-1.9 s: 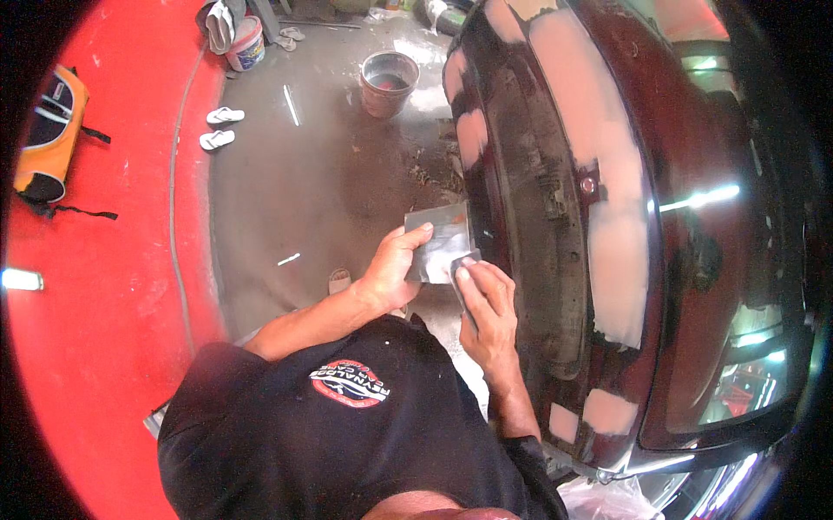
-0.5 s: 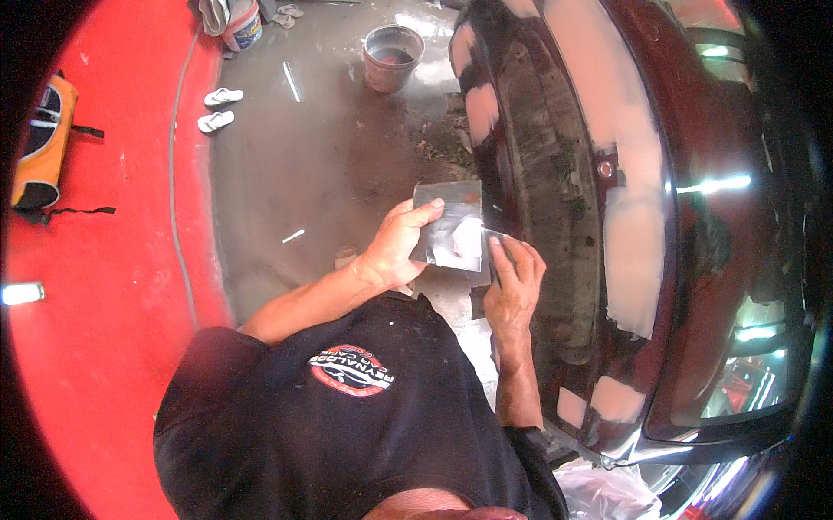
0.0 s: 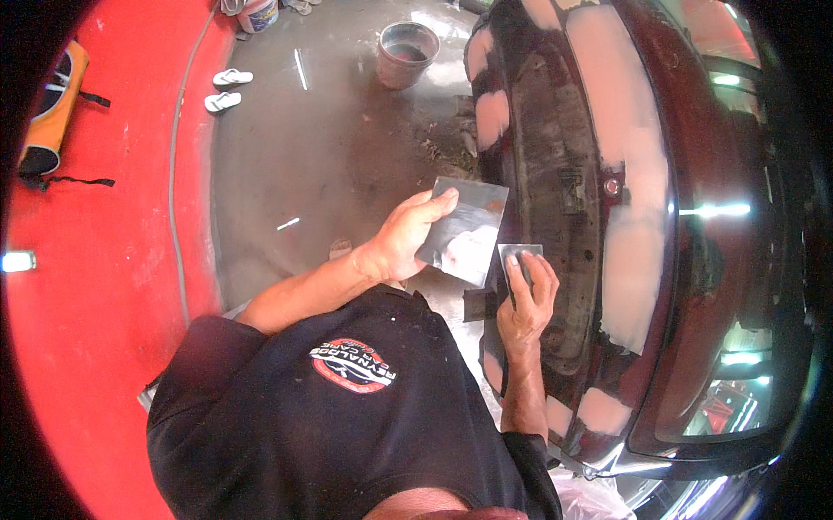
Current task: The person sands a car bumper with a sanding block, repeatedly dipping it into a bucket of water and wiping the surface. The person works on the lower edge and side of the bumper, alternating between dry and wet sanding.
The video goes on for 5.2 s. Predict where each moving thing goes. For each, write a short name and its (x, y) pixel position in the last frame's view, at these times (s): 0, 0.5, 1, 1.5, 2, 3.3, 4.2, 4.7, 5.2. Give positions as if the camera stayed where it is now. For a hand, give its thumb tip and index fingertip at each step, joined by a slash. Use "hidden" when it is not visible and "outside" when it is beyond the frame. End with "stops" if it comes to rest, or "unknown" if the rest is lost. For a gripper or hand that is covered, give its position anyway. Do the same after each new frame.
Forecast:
metal mixing plate with pink filler: (462, 230) (452, 215) (468, 236) (493, 258) (467, 216) (450, 208) (450, 213) (456, 227) (517, 185)
dark metal filler spreader: (519, 270) (473, 287) (506, 277) (519, 280) (496, 282) (519, 260) (501, 259) (491, 265) (536, 251)
left hand: (456, 195)/(479, 209) (449, 197)/(462, 192) (461, 217)/(474, 212) (487, 222)/(506, 240) (464, 199)/(475, 194) (440, 179)/(460, 188) (445, 188)/(457, 190) (453, 199)/(467, 211) (521, 167)/(528, 167)
right hand: (515, 285)/(510, 257) (478, 311)/(463, 285) (508, 298)/(515, 267) (508, 296)/(518, 261) (481, 310)/(483, 279) (509, 280)/(514, 248) (488, 280)/(502, 246) (480, 284)/(497, 247) (516, 273)/(533, 235)

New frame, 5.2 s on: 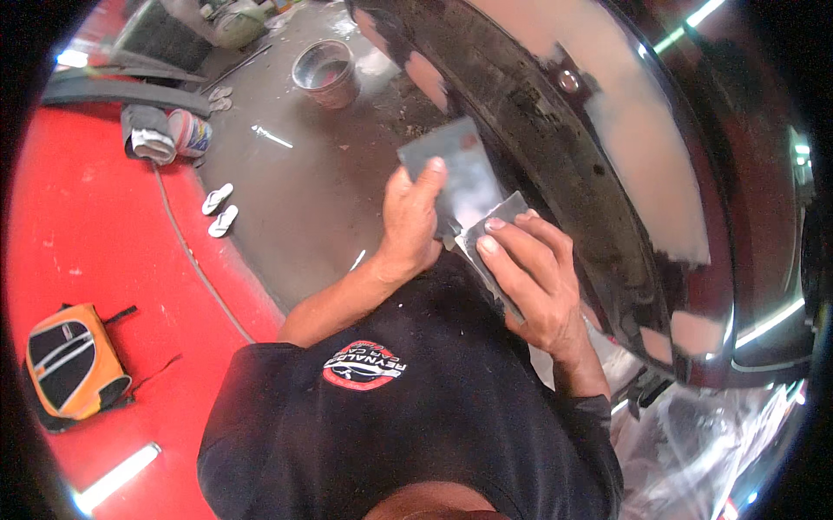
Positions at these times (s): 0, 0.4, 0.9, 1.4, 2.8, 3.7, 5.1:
metal mixing plate with pink filler: (452, 175) (452, 129) (480, 64) (412, 74) (414, 74) (421, 82) (420, 84)
dark metal filler spreader: (501, 250) (556, 194) (515, 151) (556, 245) (594, 168) (600, 156) (630, 148)
left hand: (439, 158)/(452, 145) (421, 107)/(444, 95) (472, 61)/(486, 59) (406, 55)/(418, 61) (412, 52)/(419, 56) (421, 61)/(426, 66) (421, 63)/(429, 73)
right hand: (497, 278)/(478, 245) (552, 224)/(537, 184) (497, 177)/(484, 138) (567, 266)/(586, 250) (578, 173)/(591, 137) (578, 162)/(602, 127) (600, 157)/(625, 122)

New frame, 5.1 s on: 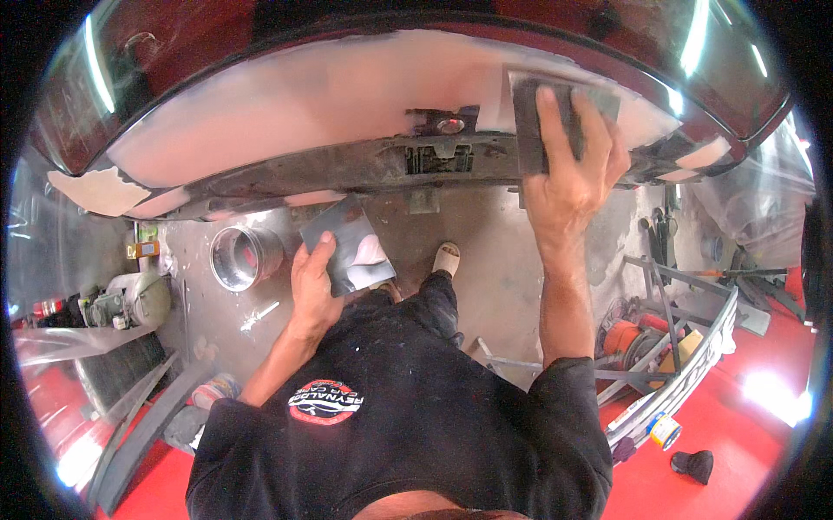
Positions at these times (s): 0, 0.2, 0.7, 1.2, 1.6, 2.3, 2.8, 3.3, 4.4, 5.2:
dark metal filler spreader: (560, 123) (541, 109) (559, 142) (536, 130) (548, 146) (537, 131) (554, 147) (532, 132) (597, 108) (612, 153)
right hand: (541, 152)/(537, 107) (534, 133)/(514, 85) (541, 156)/(541, 117) (526, 148)/(512, 104) (537, 169)/(529, 120) (528, 150)/(515, 107) (541, 166)/(535, 120) (520, 152)/(505, 110) (581, 114)/(592, 77) (595, 164)/(613, 129)

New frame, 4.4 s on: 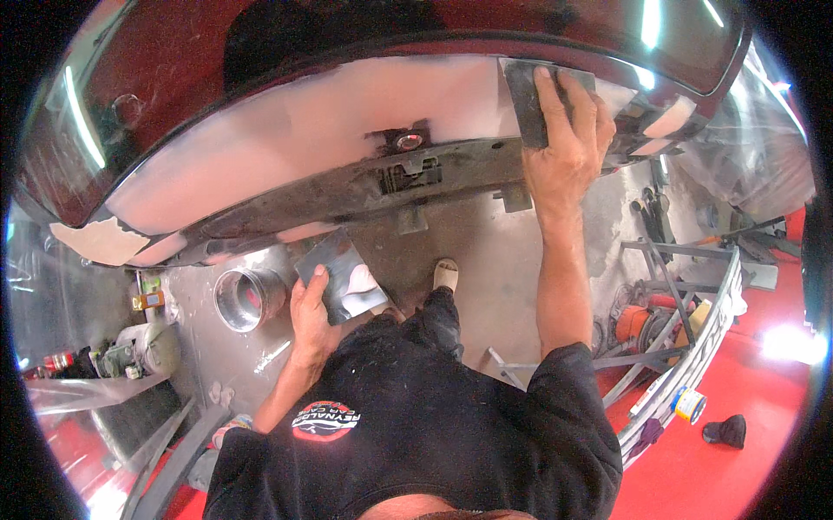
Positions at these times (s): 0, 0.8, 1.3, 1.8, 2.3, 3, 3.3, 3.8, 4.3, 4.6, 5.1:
metal mixing plate with pink filler: (340, 276) (338, 275) (341, 275) (342, 274) (350, 271) (359, 266) (356, 264) (352, 259) (421, 226) (423, 231) (416, 257)
dark metal filler spreader: (549, 104) (577, 145) (585, 114) (541, 169) (533, 157) (573, 137) (551, 164) (574, 158) (454, 264) (472, 303) (501, 296)
left hand: (322, 266)/(330, 257) (321, 268)/(330, 260) (325, 266)/(331, 257) (334, 272)/(331, 257) (348, 273)/(345, 258) (344, 260)/(347, 254) (355, 265)/(351, 253) (348, 272)/(336, 248) (404, 225)/(417, 216) (412, 220)/(417, 217) (404, 250)/(422, 230)
right hand: (536, 114)/(538, 74) (563, 159)/(572, 121) (577, 134)/(575, 89) (529, 171)/(540, 149) (526, 165)/(531, 134) (567, 150)/(567, 115) (546, 166)/(555, 142) (561, 166)/(570, 139) (448, 293)/(443, 256) (455, 328)/(455, 299) (498, 316)/(486, 281)

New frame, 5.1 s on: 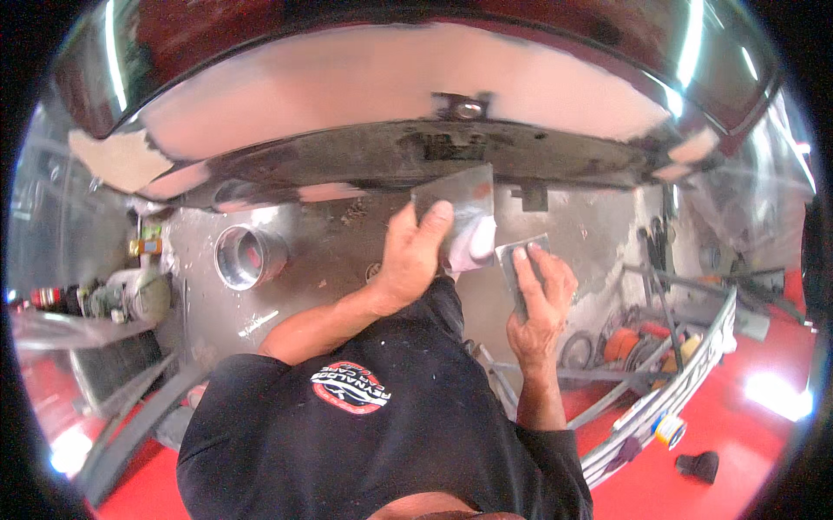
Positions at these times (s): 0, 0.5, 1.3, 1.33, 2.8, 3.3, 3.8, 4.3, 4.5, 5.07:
metal mixing plate with pink filler: (456, 216) (336, 217) (294, 259) (294, 264) (409, 342) (444, 396) (449, 382) stops
dark metal filler spreader: (525, 273) (503, 258) (316, 292) (323, 285) (420, 312) (391, 280) (359, 80) (351, 94) (352, 93) (350, 100)
left hand: (447, 206)/(464, 193) (309, 207)/(327, 194) (272, 255)/(291, 237) (274, 259)/(291, 240) (399, 363)/(400, 354) (440, 418)/(430, 412) (448, 405)/(440, 399) stops
right hand: (517, 294)/(515, 254) (501, 273)/(505, 240) (350, 308)/(297, 306) (351, 307)/(299, 306) (450, 296)/(432, 329) (392, 275)/(369, 293) (389, 74)/(392, 84) (389, 91)/(389, 93) (388, 88)/(390, 92) (389, 90)/(391, 100)

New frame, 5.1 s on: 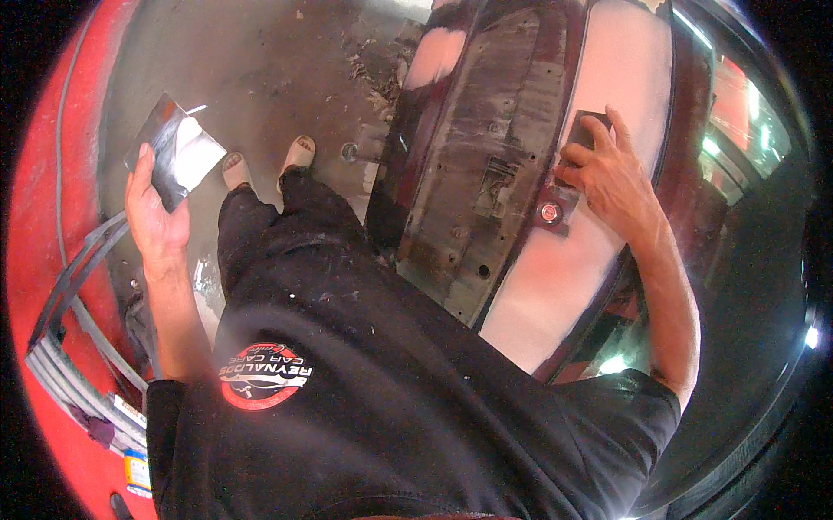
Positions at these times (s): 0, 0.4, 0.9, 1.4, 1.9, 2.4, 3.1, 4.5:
dark metal filler spreader: (584, 147) (601, 163) (642, 199) (573, 153) (623, 214) (602, 145) (602, 223) (588, 233)
left hand: (144, 151)/(152, 137) (141, 149)/(151, 137) (145, 137)/(156, 121) (146, 145)/(156, 131) (149, 132)/(161, 117) (146, 140)/(158, 125) (150, 135)/(161, 120) (151, 134)/(161, 123)
right hand: (580, 178)/(565, 174) (592, 195)/(578, 190) (633, 228)/(617, 215) (561, 182)/(554, 178) (614, 249)/(598, 233) (598, 171)/(582, 160) (589, 258)/(576, 239) (578, 274)/(569, 256)

